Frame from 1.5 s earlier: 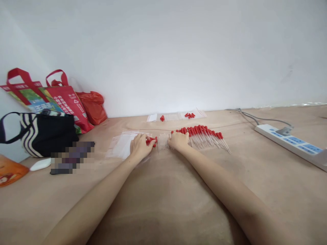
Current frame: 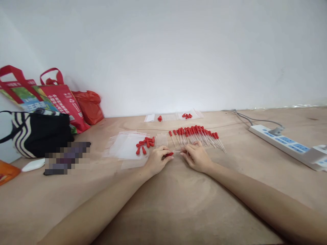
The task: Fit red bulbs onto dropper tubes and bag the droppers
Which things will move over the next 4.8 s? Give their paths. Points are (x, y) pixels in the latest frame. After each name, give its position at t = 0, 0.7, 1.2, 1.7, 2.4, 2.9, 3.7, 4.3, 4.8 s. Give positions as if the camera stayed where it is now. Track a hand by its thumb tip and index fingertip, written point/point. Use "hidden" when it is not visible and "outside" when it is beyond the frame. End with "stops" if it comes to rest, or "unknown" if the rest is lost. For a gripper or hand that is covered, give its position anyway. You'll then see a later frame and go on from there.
red rubber bulb: (169, 154) (172, 158) (172, 157) (172, 156) (173, 131) hidden hidden hidden hidden
clear dropper tube: (178, 152) (178, 156) (177, 157) (176, 156) (176, 137) hidden hidden hidden hidden
red rubber bulb: hidden hidden hidden hidden hidden hidden hidden (144, 141) (155, 142)
clear dropper tube: hidden hidden hidden hidden hidden hidden (164, 143) (178, 140) (184, 146)
left hand: (173, 157)/(173, 156) (172, 157)/(174, 158) (173, 158)/(173, 159) (172, 156)/(173, 157) (179, 174)/(185, 161) (178, 175)/(184, 163) (151, 145)/(145, 148) (149, 143)/(145, 146) (151, 143)/(150, 144)
right hand: (183, 154)/(183, 154) (183, 156)/(183, 159) (183, 156)/(183, 159) (179, 156)/(180, 160) (175, 134)/(177, 132) (171, 135)/(173, 137) (165, 141)/(167, 141) (179, 141)/(181, 146) (188, 149)/(187, 151)

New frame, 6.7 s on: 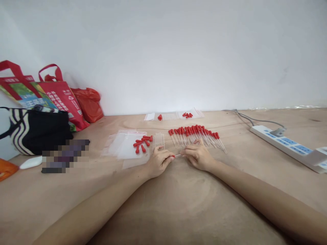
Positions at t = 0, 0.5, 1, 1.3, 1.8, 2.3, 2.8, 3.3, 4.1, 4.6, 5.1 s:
red rubber bulb: (172, 157) (171, 159) (171, 157) (175, 141) (186, 130) (187, 131) hidden hidden hidden hidden hidden
clear dropper tube: (178, 156) (178, 158) (176, 159) (183, 144) (187, 137) hidden hidden hidden hidden hidden hidden
red rubber bulb: hidden hidden hidden hidden hidden hidden hidden (140, 138) (170, 151) (169, 150) (171, 155)
clear dropper tube: hidden hidden hidden hidden hidden hidden (162, 143) (161, 142) (180, 152) (179, 150) (178, 155)
left hand: (172, 156)/(174, 159) (174, 160)/(174, 161) (173, 158)/(171, 161) (171, 157)/(174, 146) (172, 159)/(174, 160) (173, 160)/(175, 160) (147, 138)/(147, 138) (143, 139)/(143, 137) (169, 154)/(170, 152) (169, 153)/(172, 152) (173, 155)/(173, 157)
right hand: (186, 155)/(182, 157) (183, 158)/(181, 161) (178, 160)/(178, 163) (185, 146)/(183, 148) (186, 133)/(187, 132) (186, 133)/(189, 133) (164, 141)/(168, 143) (163, 142)/(165, 144) (196, 153)/(185, 150) (191, 153)/(183, 151) (187, 155)/(182, 155)

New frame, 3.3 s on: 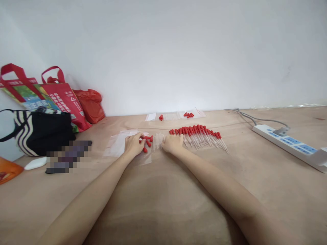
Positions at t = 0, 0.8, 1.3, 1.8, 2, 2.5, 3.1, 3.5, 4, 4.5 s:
red rubber bulb: (142, 138) (171, 151) (171, 150) (173, 156) (174, 158) (173, 158) (172, 160) (171, 152) (176, 130) hidden
clear dropper tube: (163, 142) (182, 152) (180, 151) (180, 155) (181, 157) (181, 157) (180, 160) (181, 153) (178, 136) hidden
left hand: (144, 139)/(145, 138) (171, 154)/(172, 152) (170, 154)/(173, 152) (174, 156)/(175, 157) (175, 158)/(176, 160) (175, 158)/(175, 160) (176, 161)/(175, 163) (173, 155)/(173, 148) (176, 163)/(179, 161) (160, 143)/(159, 145)
right hand: (164, 142)/(167, 144) (198, 153)/(187, 150) (193, 153)/(185, 152) (189, 155)/(184, 155) (192, 154)/(185, 155) (190, 157)/(185, 159) (185, 159)/(182, 162) (186, 153)/(187, 156) (178, 134)/(180, 133) (169, 137)/(171, 138)

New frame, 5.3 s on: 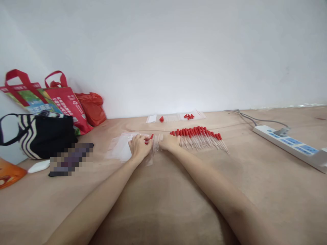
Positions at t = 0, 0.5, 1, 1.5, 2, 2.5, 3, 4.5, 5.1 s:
red rubber bulb: (147, 140) (173, 159) (171, 153) (172, 154) (173, 158) (174, 161) (174, 160) hidden hidden
clear dropper tube: (161, 142) (186, 143) (183, 152) (181, 154) (182, 158) (181, 161) (179, 160) hidden hidden
left hand: (150, 140)/(149, 140) (168, 160)/(170, 159) (172, 155)/(175, 155) (173, 155)/(175, 157) (175, 158)/(176, 161) (177, 162)/(177, 163) (175, 158)/(176, 160) (145, 140)/(149, 138) (146, 141)/(149, 139)
right hand: (160, 141)/(163, 142) (191, 148)/(186, 145) (192, 154)/(189, 155) (190, 156)/(188, 157) (190, 158)/(188, 161) (187, 160)/(188, 166) (183, 161)/(185, 163) (164, 140)/(166, 140) (167, 144)/(167, 141)

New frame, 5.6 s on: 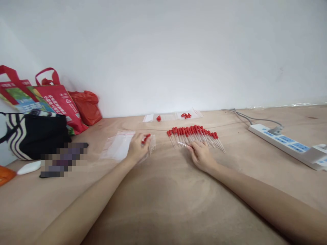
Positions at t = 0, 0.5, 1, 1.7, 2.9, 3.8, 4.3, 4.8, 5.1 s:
red rubber bulb: (147, 137) (169, 152) (171, 157) (171, 162) (188, 132) hidden hidden hidden hidden
clear dropper tube: (182, 144) (178, 151) (178, 156) (177, 161) (190, 138) hidden hidden hidden hidden
red rubber bulb: hidden hidden hidden hidden (137, 137) (136, 142) (139, 141) (148, 142) (153, 143)
clear dropper tube: hidden hidden hidden hidden hidden (154, 143) (153, 144) (150, 151) (137, 186)
left hand: (150, 138)/(150, 137) (171, 153)/(173, 154) (173, 157)/(174, 160) (175, 162)/(175, 165) (140, 138)/(140, 140) (142, 146)/(141, 146) (145, 145)/(143, 144) unknown
right hand: (189, 148)/(188, 150) (186, 153)/(181, 152) (190, 155)/(182, 157) (185, 161)/(180, 163) (189, 135)/(188, 134) (156, 141)/(158, 140) (152, 143)/(156, 142) (166, 145)/(166, 143) (159, 150)/(161, 150)

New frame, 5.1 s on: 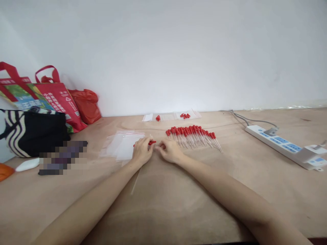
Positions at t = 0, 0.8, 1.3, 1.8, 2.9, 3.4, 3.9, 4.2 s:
red rubber bulb: (152, 142) (150, 137) (169, 151) (170, 157) (171, 151) (172, 129) hidden hidden
clear dropper tube: (135, 183) (147, 184) (177, 151) (177, 157) (178, 154) (174, 136) hidden hidden
small bunch of red rubber bulbs: (135, 146) (135, 146) (135, 146) (135, 146) (135, 146) (140, 146) (150, 146) (162, 144)
left hand: (153, 143)/(154, 142) (151, 139)/(152, 138) (169, 153)/(172, 152) (172, 157)/(173, 160) (162, 148)/(163, 144) (138, 139)/(138, 141) (151, 140)/(151, 142) (162, 139)/(162, 143)
right hand: (158, 149)/(160, 149) (151, 182)/(156, 176) (184, 154)/(181, 155) (182, 157)/(180, 159) (180, 155)/(180, 158) (172, 134)/(173, 133) (167, 145)/(169, 147) (175, 145)/(177, 147)

